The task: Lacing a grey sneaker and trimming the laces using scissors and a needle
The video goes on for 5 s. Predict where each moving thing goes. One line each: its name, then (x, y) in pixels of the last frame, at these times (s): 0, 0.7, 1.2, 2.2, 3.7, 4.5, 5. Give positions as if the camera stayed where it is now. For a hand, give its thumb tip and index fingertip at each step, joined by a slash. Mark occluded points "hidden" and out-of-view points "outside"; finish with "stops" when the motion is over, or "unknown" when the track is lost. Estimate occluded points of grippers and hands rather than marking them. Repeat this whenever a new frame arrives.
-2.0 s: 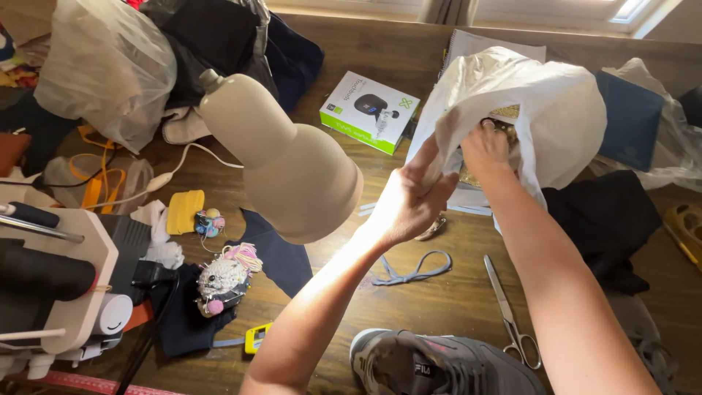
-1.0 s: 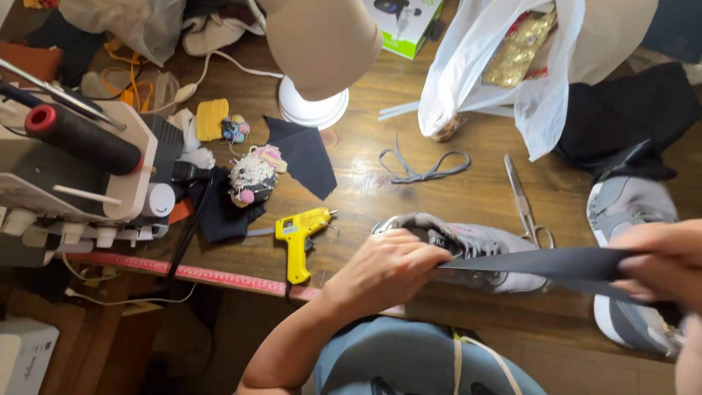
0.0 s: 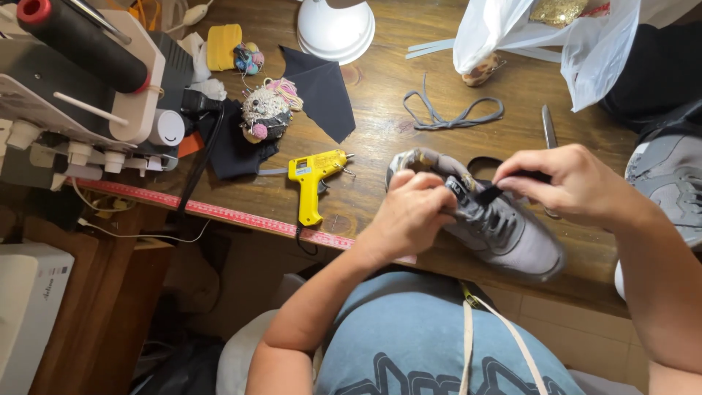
black elastic strap: (505, 181) (496, 157) (504, 154) (473, 185) (500, 143) (499, 138) (496, 194)
left hand: (453, 221)/(451, 206) (451, 225)/(448, 210) (457, 224)/(452, 212) (460, 219)/(449, 209) (467, 218)/(453, 204) (456, 218)/(451, 208) (455, 221)/(449, 207)
right hand: (503, 194)/(495, 191) (475, 210)/(460, 211) (469, 210)/(462, 203) (475, 161)/(478, 161) (460, 193)/(454, 181) (472, 198)/(468, 194) (476, 200)/(457, 180)

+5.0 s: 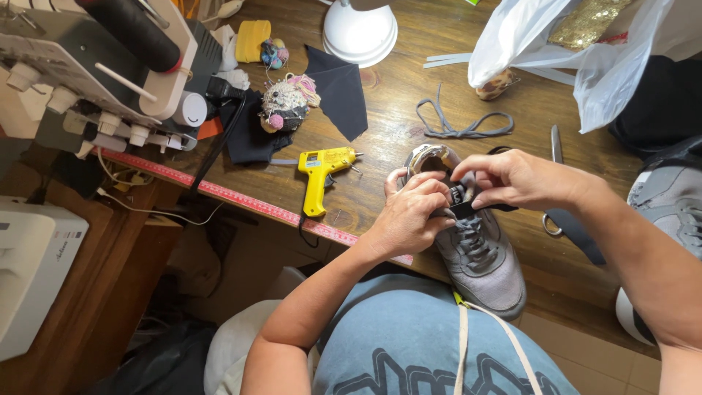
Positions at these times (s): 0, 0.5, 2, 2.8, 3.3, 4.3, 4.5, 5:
black elastic strap: (494, 204) (464, 212) (490, 166) (463, 210) (469, 208) (479, 208) (479, 207) (487, 206)
right hand: (473, 208)/(457, 187) (473, 207)/(477, 189) (473, 212)/(466, 215) (477, 203)/(472, 188) (477, 201)/(475, 197) (471, 198)/(462, 197) (478, 200)/(479, 198) (489, 200)/(480, 197)

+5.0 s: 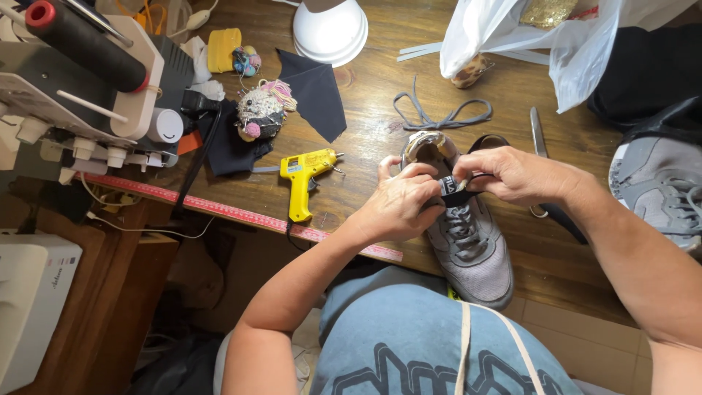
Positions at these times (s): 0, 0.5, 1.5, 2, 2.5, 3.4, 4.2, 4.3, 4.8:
grey Fila sneaker: (461, 223) (460, 224) (464, 215) (464, 215) (436, 194) (437, 192) (442, 196) (441, 198) (456, 206)
black elastic strap: (461, 197) (463, 191) (462, 179) (490, 164) (518, 183) stops
large crocheted pincushion: (262, 112) (262, 112) (262, 112) (262, 112) (276, 108) (250, 98) stops
small blue multicoloured pincushion: (247, 60) (247, 60) (247, 60) (247, 60) (247, 60) (280, 65) (293, 65) (294, 54) (374, 102)
dark navy fabric cutouts: (316, 93) (316, 93) (316, 93) (316, 93) (316, 93) (316, 93) (316, 93) (316, 93) (352, 80)
loose grey shoelace: (440, 116) (440, 116) hidden hidden hidden hidden hidden hidden (456, 110)
left hand: (437, 209)/(438, 199) (458, 202)/(458, 186) (432, 195)/(432, 186) (281, 133)/(220, 101) (288, 131)/(270, 88) (291, 72)/(269, 58) (301, 64)/(288, 60) (296, 55)/(288, 52) (366, 97)/(362, 89)
right hand: (471, 189)/(462, 187) (478, 184)/(470, 173) (490, 168)/(489, 168) (502, 155)/(503, 145) (417, 191)/(441, 167) (399, 198)/(404, 203) (402, 191)/(403, 198) (399, 193)/(400, 198) (366, 128)/(397, 104)

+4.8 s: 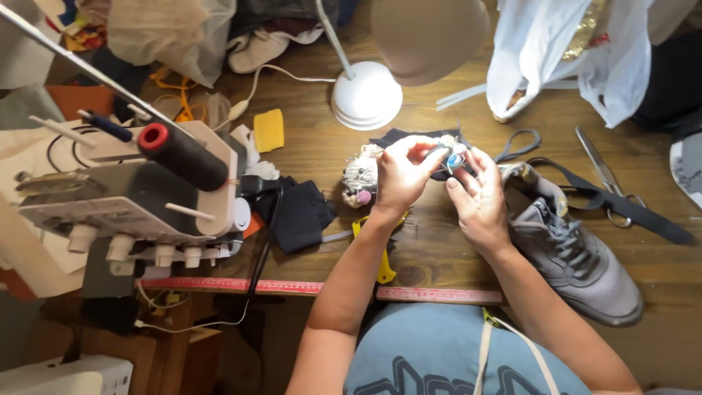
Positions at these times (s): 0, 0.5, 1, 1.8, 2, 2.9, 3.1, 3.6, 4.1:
small blue multicoloured pincushion: (452, 155) (444, 168) (443, 169) (444, 171) (442, 169) (318, 127) stops
threaded sewing needle: hidden hidden hidden (450, 188) (457, 188) (555, 204) (597, 246) (636, 246) (652, 253)
dark navy fabric cutouts: (417, 139) (434, 148) stops
left hand: (445, 152)/(438, 145) (438, 170)/(440, 160) (433, 161)/(438, 163) (436, 174)/(437, 167) (436, 170)/(436, 165) (523, 227)/(530, 187) (563, 262)/(565, 262) (590, 362)/(600, 371) (611, 281)/(614, 270)
right hand: (451, 181)/(474, 153) (451, 188)/(459, 162) (443, 194)/(451, 179) (452, 189)/(455, 192) (458, 195)/(462, 199) (561, 209)/(567, 212) (648, 216)/(654, 213) outside outside

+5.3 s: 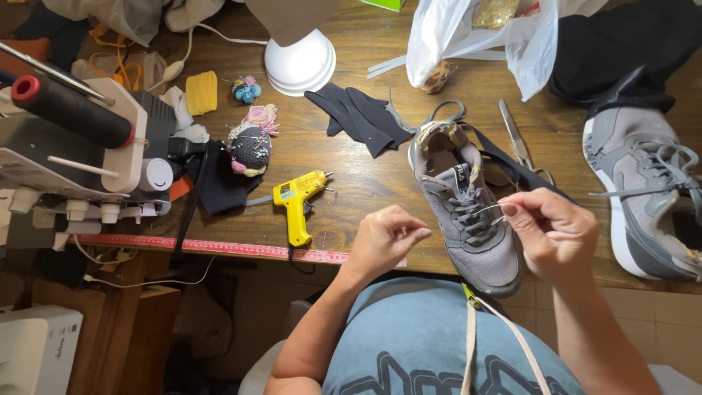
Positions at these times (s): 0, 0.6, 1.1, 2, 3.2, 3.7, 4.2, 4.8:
threaded sewing needle: (496, 214) (502, 216) (498, 215) (477, 224) (441, 224) (452, 226) (454, 228) (459, 237)
left hand: (430, 233)/(426, 231) (473, 240)/(472, 230) (488, 229)/(487, 220) (473, 227)/(473, 229) (440, 230)/(443, 232) (424, 232)/(427, 232) (446, 233)/(443, 229) (440, 248)/(432, 246)
right hand: (507, 206)/(506, 206) (512, 204)/(508, 207) (509, 206)/(506, 208) (484, 218)/(484, 218) (447, 224)/(445, 230) (476, 217)/(479, 222) (471, 225)/(471, 227) (482, 224)/(485, 231)

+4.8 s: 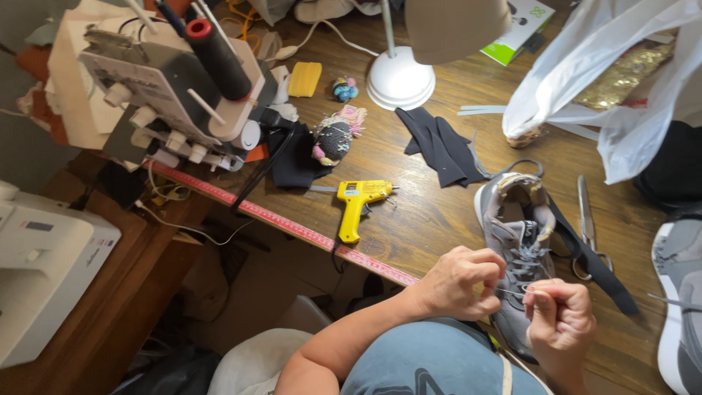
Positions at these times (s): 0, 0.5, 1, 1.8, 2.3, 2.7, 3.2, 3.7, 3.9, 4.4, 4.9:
grey Fila sneaker: (519, 255) (519, 255) (517, 262) (505, 270) (527, 267) (523, 270) (528, 276) (524, 282) (523, 280) stops
black elastic strap: (585, 255) (585, 255) (585, 255) (546, 221) (553, 221) (525, 253) (547, 231) (511, 255) (500, 259) stops
threaded sewing needle: (513, 292) (537, 300) hidden hidden hidden hidden hidden hidden hidden hidden hidden
left hand: (489, 296)/(485, 291) (499, 299)/(499, 295) (511, 267)/(489, 254) (506, 231)/(497, 229) (510, 286)/(486, 248) (492, 269)/(490, 266) (501, 239)/(504, 229) (492, 253)/(496, 256) (491, 289)/(493, 252) (489, 272)/(488, 260) (488, 275)/(490, 254)
right hand: (541, 288)/(541, 296) (561, 302)/(558, 312) (542, 294)/(574, 280) (528, 240)/(543, 232) (564, 234)/(562, 230) (538, 259)/(526, 254) (552, 235)/(542, 226) (507, 261)/(500, 250) (509, 261)/(504, 262) (501, 256)/(501, 267) (507, 258)/(500, 260)

